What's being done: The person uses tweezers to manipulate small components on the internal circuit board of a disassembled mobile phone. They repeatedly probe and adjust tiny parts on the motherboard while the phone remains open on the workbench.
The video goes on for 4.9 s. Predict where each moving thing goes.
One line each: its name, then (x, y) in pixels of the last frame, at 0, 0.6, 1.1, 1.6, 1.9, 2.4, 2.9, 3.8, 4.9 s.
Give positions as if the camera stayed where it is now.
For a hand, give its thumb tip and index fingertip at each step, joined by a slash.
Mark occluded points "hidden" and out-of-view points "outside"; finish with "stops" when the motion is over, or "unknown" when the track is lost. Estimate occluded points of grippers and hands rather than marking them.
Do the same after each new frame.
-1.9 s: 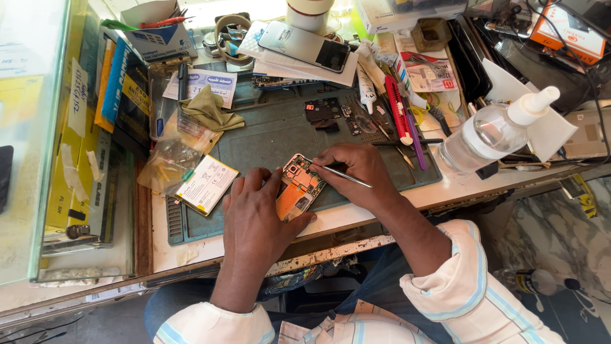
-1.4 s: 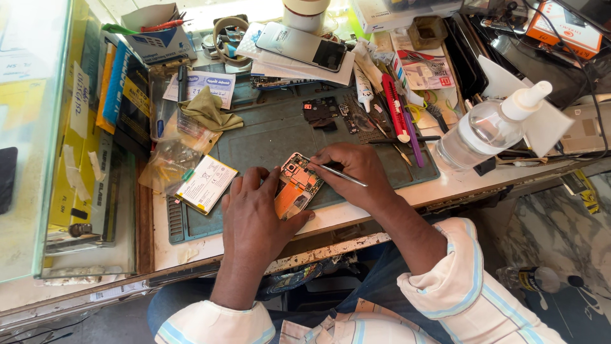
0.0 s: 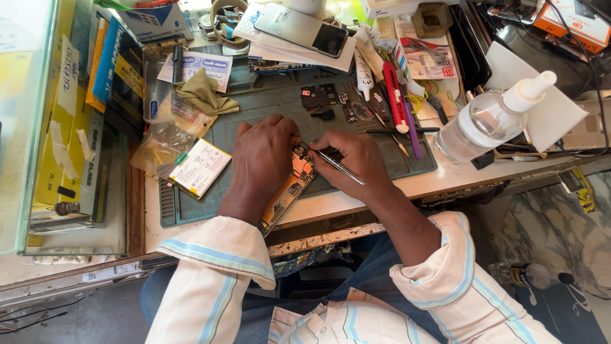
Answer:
metal tweezers: (337, 165) (336, 165) (342, 153) (349, 149) (363, 169) (354, 180) (353, 179) (352, 168) (360, 188)
left hand: (292, 138)/(293, 138) (285, 127)/(281, 126) (327, 277)/(326, 254) (294, 210)/(271, 158) (282, 220)/(278, 159) (295, 209)/(279, 160) (294, 209)/(281, 159) (296, 209)/(284, 159) (310, 144)/(309, 143)
right hand: (312, 155)/(316, 148) (311, 155)/(314, 149) (312, 152)/(315, 146) (319, 150)/(319, 140) (329, 164)/(330, 156) (326, 171)/(328, 163) (325, 168)/(328, 164) (324, 163)/(324, 157) (324, 172)/(326, 165)

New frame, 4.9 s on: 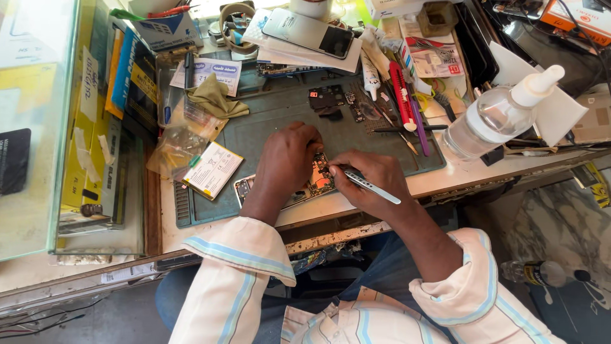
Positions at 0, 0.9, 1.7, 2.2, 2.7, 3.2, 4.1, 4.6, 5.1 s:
metal tweezers: (368, 185) (374, 165) (376, 157) (376, 168) (369, 165) (363, 168) (363, 167) (361, 171) (375, 159)
left hand: (318, 145)/(316, 144) (365, 308)/(360, 298) (320, 233)/(311, 228) (318, 205)/(284, 163) (318, 208)/(288, 168) (317, 210)/(287, 168) (315, 207)/(286, 167) (317, 207)/(287, 165) (313, 209)/(286, 157)
right hand: (332, 171)/(333, 164) (341, 160)/(341, 155) (351, 156)/(343, 144) (351, 171)/(351, 158) (339, 165)/(343, 161) (337, 163)/(341, 162) (336, 163)/(340, 161) (334, 164)/(334, 158) (343, 157)/(346, 151)

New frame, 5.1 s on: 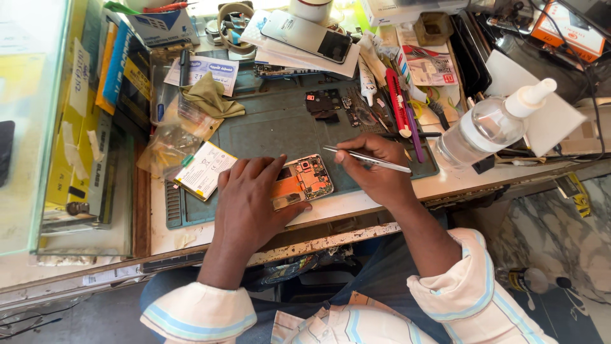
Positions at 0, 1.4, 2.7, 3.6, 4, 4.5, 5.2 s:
disassembled mobile phone: (284, 183) (295, 171) stops
metal tweezers: (369, 160) (389, 203) (383, 202) (384, 202) stops
left hand: (306, 208)/(280, 155) (338, 207)/(296, 142) stops
right hand: (338, 157)/(341, 151) (356, 194)/(359, 188) (351, 193)/(358, 191) (352, 193)/(356, 188) (352, 191)/(357, 186) (352, 191)/(354, 185) (350, 190)/(352, 183)

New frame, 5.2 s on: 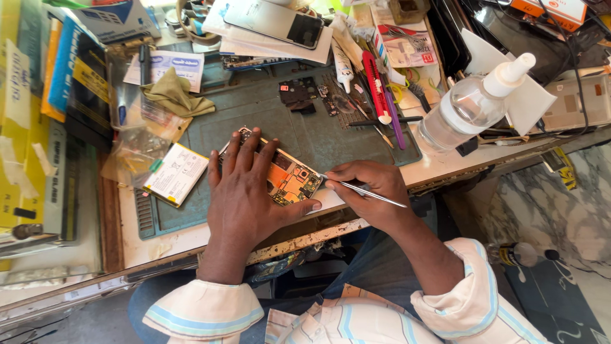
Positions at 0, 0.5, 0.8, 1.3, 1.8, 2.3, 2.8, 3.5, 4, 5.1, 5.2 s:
left hand: (319, 208)/(271, 140) (319, 208)/(271, 140) (319, 210)/(271, 140) (319, 208)/(270, 140) (319, 208)/(270, 140) (320, 209)/(271, 139) (319, 207)/(271, 138) (319, 206)/(271, 138) (320, 206)/(272, 138) (318, 176)/(316, 173) (318, 173)/(315, 172)

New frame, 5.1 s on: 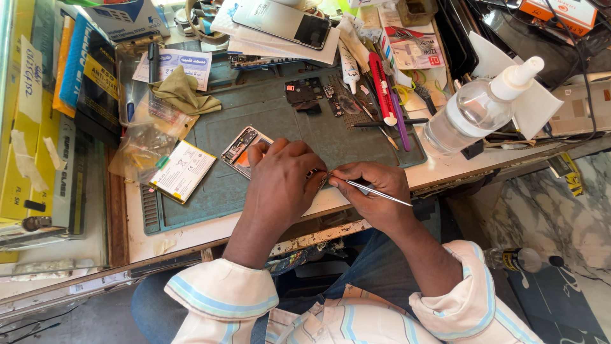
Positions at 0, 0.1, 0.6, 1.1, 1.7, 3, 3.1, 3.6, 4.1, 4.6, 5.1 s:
metal tweezers: (372, 190) (373, 189) (363, 197) (360, 201) (359, 201) (360, 201) (361, 201) (358, 201) (381, 193) (391, 188) (361, 178)
left hand: (322, 177)/(320, 174) (321, 174)/(319, 173) (316, 168)/(317, 169) (314, 167)/(315, 168) (309, 162)/(310, 160) (285, 140)/(287, 143) (293, 143)/(293, 142) (327, 261)/(310, 270) (312, 283)/(320, 277) (320, 286)/(312, 285) (296, 201)/(238, 131)
right hand: (333, 183)/(335, 177) (334, 183)/(336, 175) (334, 189)/(335, 176) (329, 192)/(337, 187) (327, 192)/(337, 188) (328, 192)/(337, 188) (327, 194)/(337, 189) (328, 192)/(337, 188) (345, 183)/(352, 176) (370, 170)/(361, 148) (334, 176)/(331, 158)

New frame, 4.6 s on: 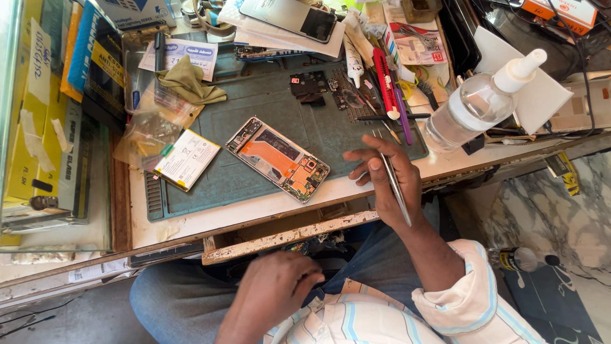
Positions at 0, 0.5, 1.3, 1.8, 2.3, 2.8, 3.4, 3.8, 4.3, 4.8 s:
metal tweezers: (393, 182) (364, 171) (365, 174) (363, 180) (358, 181) (356, 175) (358, 173) (358, 179) (358, 183) (369, 169)
left hand: (322, 278)/(313, 276) (300, 192)/(244, 121) (306, 198)/(241, 134) (305, 200)/(242, 131) (306, 202)/(245, 131) (303, 198)/(243, 132) (316, 163)/(312, 146) (315, 150)/(314, 151) (305, 137)/(305, 138) (297, 151)/(295, 149)
right hand: (374, 163)/(364, 142) (338, 168)/(335, 151) (334, 175)/(337, 168) (331, 175)/(336, 169) (330, 175)/(334, 169) (330, 170)/(333, 164) (332, 168)/(336, 160) (334, 170)/(333, 158) (333, 171)/(331, 162) (342, 159)/(342, 144)

